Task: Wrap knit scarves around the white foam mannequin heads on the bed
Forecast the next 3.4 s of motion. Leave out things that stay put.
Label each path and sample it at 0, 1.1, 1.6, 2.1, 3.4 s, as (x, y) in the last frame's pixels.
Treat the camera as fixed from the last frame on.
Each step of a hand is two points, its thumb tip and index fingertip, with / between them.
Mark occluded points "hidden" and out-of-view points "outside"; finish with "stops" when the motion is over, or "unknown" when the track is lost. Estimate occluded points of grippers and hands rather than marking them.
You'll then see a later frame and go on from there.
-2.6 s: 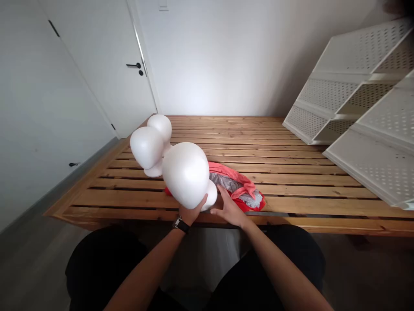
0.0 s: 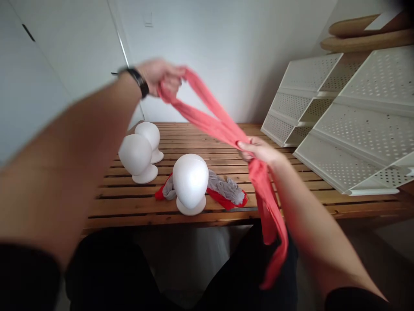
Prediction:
coral pink scarf: (233, 136) hidden (180, 220) (186, 223) (188, 219)

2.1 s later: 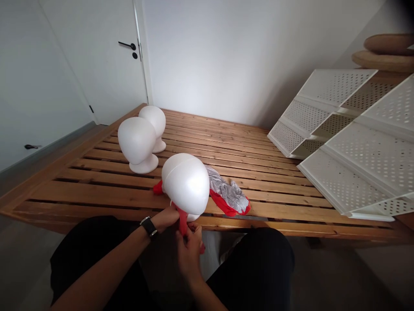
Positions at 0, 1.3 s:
right hand: (179, 230)/(178, 226) (191, 209)/(192, 195)

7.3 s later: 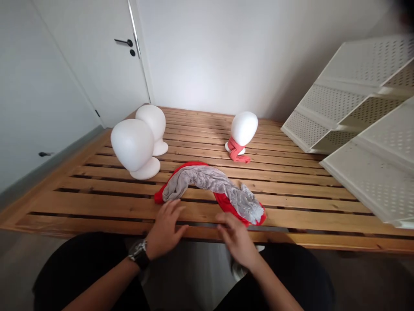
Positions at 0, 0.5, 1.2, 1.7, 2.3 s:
white foam mannequin head: (134, 146) (134, 146) (165, 172) (196, 186) (198, 185)
gray scarf: (212, 181) (212, 181) (212, 181) (212, 181) (227, 188)
left hand: (185, 221)/(185, 206) (150, 169)/(137, 164) (181, 198)/(167, 185) (195, 216)/(184, 196) (174, 184)/(170, 186)
right hand: (222, 222)/(217, 217) (210, 241)/(208, 242) (222, 234)/(216, 232) (222, 229)/(215, 228) (226, 226)/(219, 225)

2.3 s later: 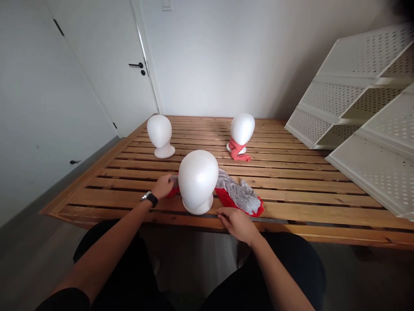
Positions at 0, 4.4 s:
gray scarf: (228, 186) (186, 208)
left hand: (177, 179)/(174, 181) (174, 197)/(174, 198)
right hand: (221, 214)/(216, 214) (208, 214)/(207, 218)

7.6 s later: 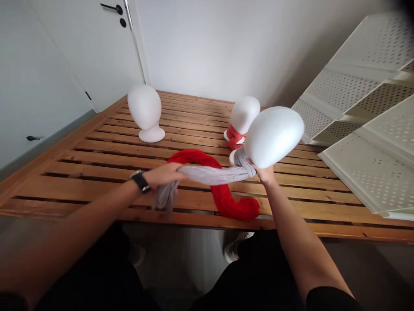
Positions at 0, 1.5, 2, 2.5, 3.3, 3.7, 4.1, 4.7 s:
white foam mannequin head: (271, 138) (253, 136) stops
white foam mannequin head: (145, 109) (148, 106) (167, 122) (192, 174) (189, 177) stops
gray scarf: (210, 175) (224, 148) stops
bright red scarf: (219, 187) (219, 187) (219, 187) (219, 187) (224, 188) (228, 139) (263, 161) (325, 139)
left hand: (189, 176)/(189, 177) (158, 129)/(149, 123) (177, 155)/(168, 141) (189, 202)/(184, 180) (176, 90)/(177, 103) (250, 54)/(239, 64) outside/(384, 65) outside/(204, 47)
right hand: (249, 160)/(255, 152) (230, 214)/(234, 189) (228, 210)/(227, 189) (223, 215)/(220, 195) (235, 206)/(228, 199) (239, 205)/(234, 198) (259, 136)/(259, 110) (359, 173)/(344, 183)

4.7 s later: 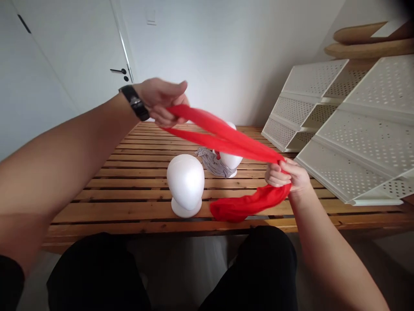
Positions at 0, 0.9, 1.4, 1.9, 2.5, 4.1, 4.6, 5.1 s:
bright red scarf: (249, 149) (221, 224) (213, 237) (192, 221) (189, 231) (168, 218) (156, 213) (153, 216)
left hand: (182, 94)/(183, 116) (180, 216)/(180, 219) (193, 220)/(192, 219) (193, 221)/(190, 223) (185, 223)/(179, 224) (144, 188)/(139, 188) (125, 185)/(122, 188) (128, 183)/(126, 192)
right hand: (279, 166)/(280, 174) (199, 204)/(197, 208) unknown

